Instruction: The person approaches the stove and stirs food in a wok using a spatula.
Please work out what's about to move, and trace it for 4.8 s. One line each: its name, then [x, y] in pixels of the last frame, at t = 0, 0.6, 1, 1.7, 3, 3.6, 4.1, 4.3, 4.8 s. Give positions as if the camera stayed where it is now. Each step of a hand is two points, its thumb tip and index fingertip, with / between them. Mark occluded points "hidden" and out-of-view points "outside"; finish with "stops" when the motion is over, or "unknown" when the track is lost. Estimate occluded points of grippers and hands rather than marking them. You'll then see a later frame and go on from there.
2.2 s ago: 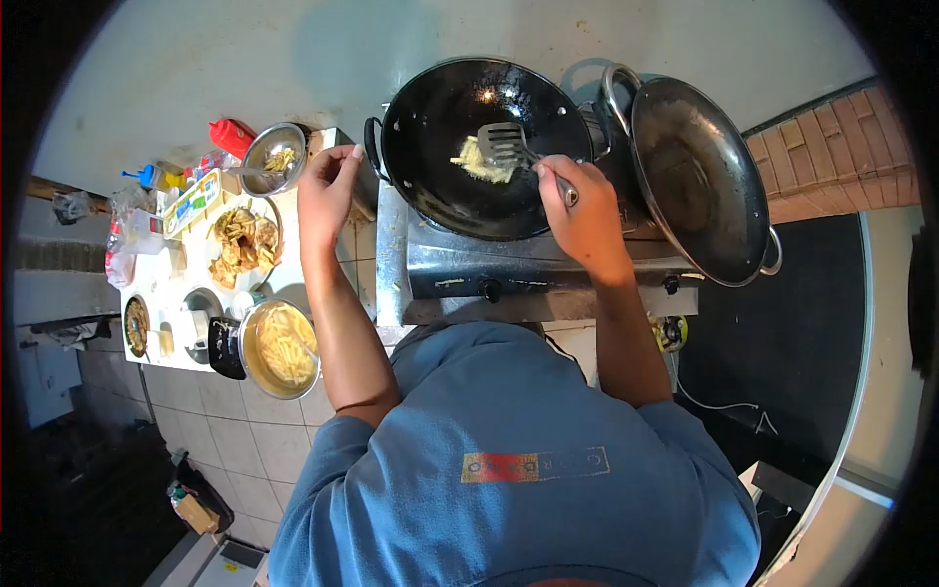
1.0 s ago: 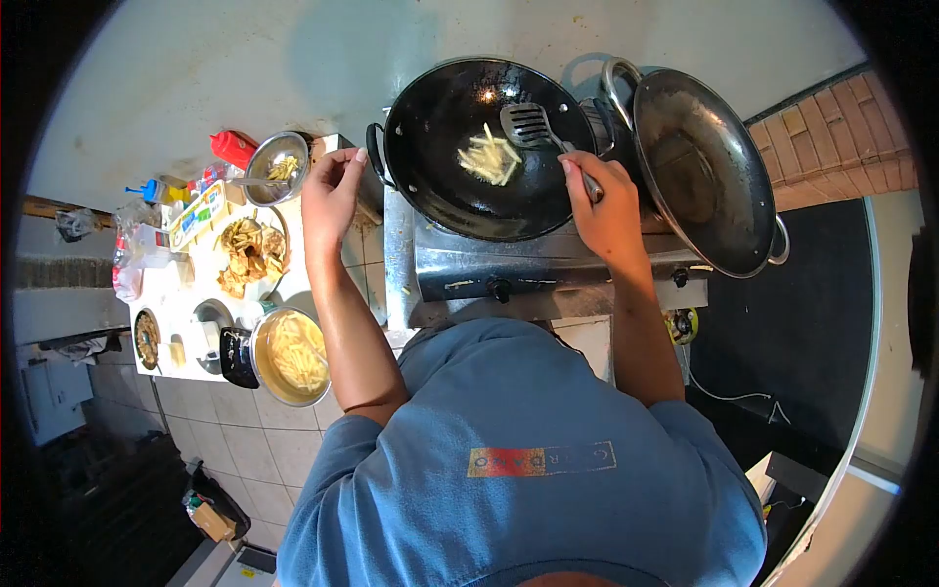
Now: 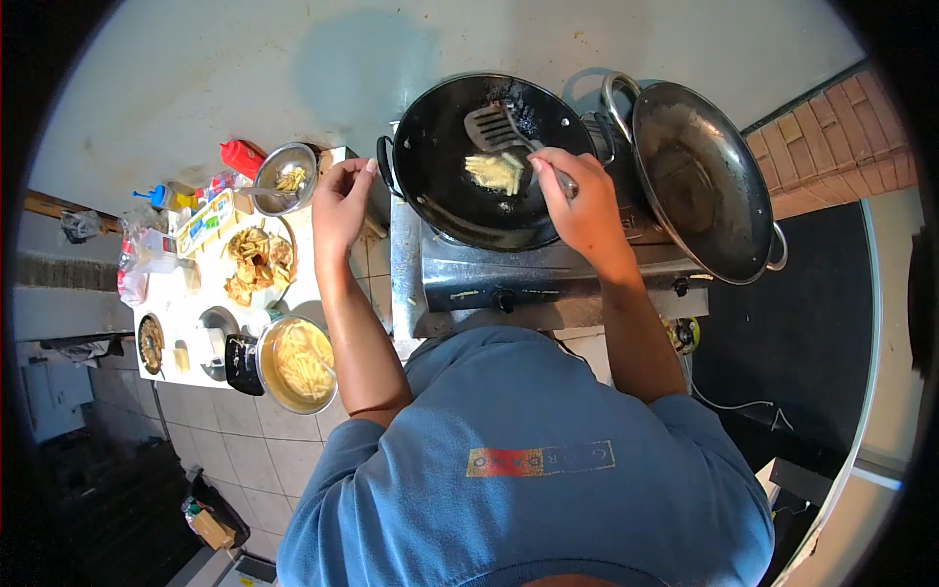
slotted metal spatula: [524, 144] [536, 144] [546, 144] [543, 152] [528, 154] [533, 160] [541, 146] [542, 147] [540, 165]
left hand: [371, 161]/[371, 163] [364, 161]/[363, 162] [364, 162]/[363, 163] [359, 161]/[359, 165] [349, 160]/[350, 163] stops
right hand: [543, 163]/[541, 154] [551, 163]/[550, 156] [565, 163]/[562, 157] [564, 170]/[560, 164] [554, 170]/[552, 164] [559, 162]/[558, 159] [558, 155]/[557, 150] [563, 150]/[562, 147] [571, 153]/[564, 159]

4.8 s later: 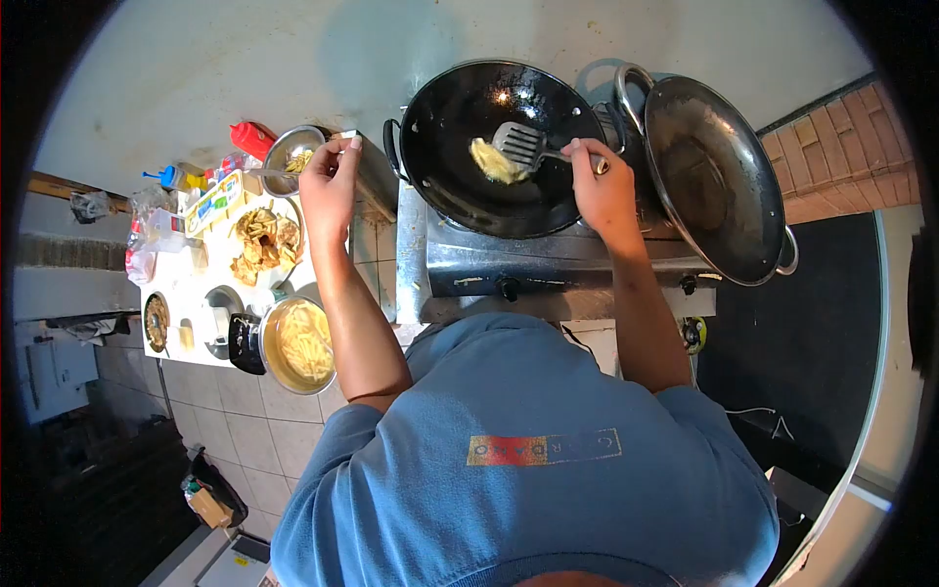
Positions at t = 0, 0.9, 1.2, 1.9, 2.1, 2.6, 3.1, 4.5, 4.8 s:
slotted metal spatula: [547, 153] [520, 168] [519, 168] [533, 162] [527, 154] [539, 148] [537, 147] [542, 144] [565, 140]
small heap of potato strips: [496, 163] [463, 175] [463, 174] [469, 173] [476, 171] [501, 163] stops
right hand: [579, 141]/[572, 147] [558, 178]/[551, 179] [551, 182]/[548, 183] [550, 182]/[550, 175] [555, 183]/[554, 175] [563, 170]/[563, 163] [549, 172]/[551, 166] [567, 162]/[565, 158] [579, 152]/[579, 150]

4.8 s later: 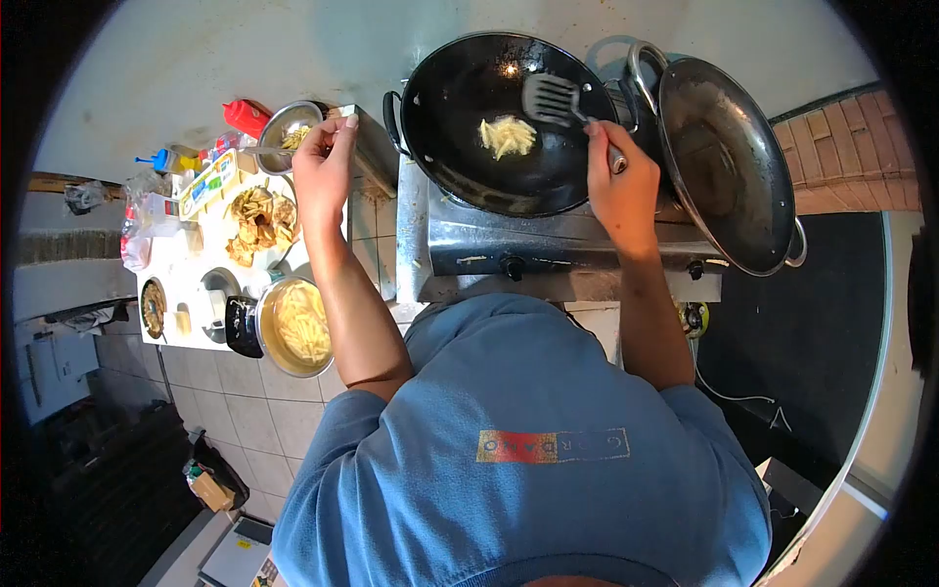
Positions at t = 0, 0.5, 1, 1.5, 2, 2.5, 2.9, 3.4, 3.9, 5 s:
slotted metal spatula: [578, 116] [595, 109] [579, 89] [580, 92] [578, 88] [575, 90] [576, 104] [581, 105] stops
right hand: [593, 130]/[593, 127] [598, 54]/[607, 68] [585, 34]/[594, 53] [586, 39]/[594, 55] [592, 41]/[598, 58] [595, 40]/[600, 56] [595, 44]/[601, 62] [598, 45]/[602, 60] [603, 45]/[605, 61] [609, 50]/[611, 64]

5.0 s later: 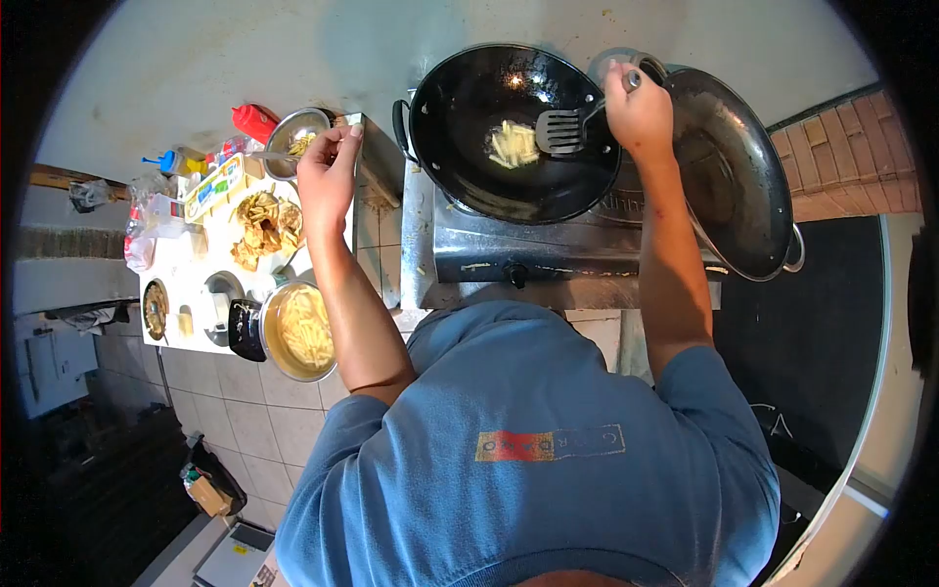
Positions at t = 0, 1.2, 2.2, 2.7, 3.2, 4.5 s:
slotted metal spatula: [587, 114] [553, 122] [575, 200] [575, 200] hidden hidden
left hand: [357, 126]/[357, 129] [370, 123]/[369, 128] [392, 277]/[389, 278] [285, 469]/[288, 459] outside outside
right hand: [611, 62]/[613, 76] [580, 112]/[578, 111] [594, 267]/[623, 225] [418, 431]/[403, 425] [279, 583]/[277, 582] outside

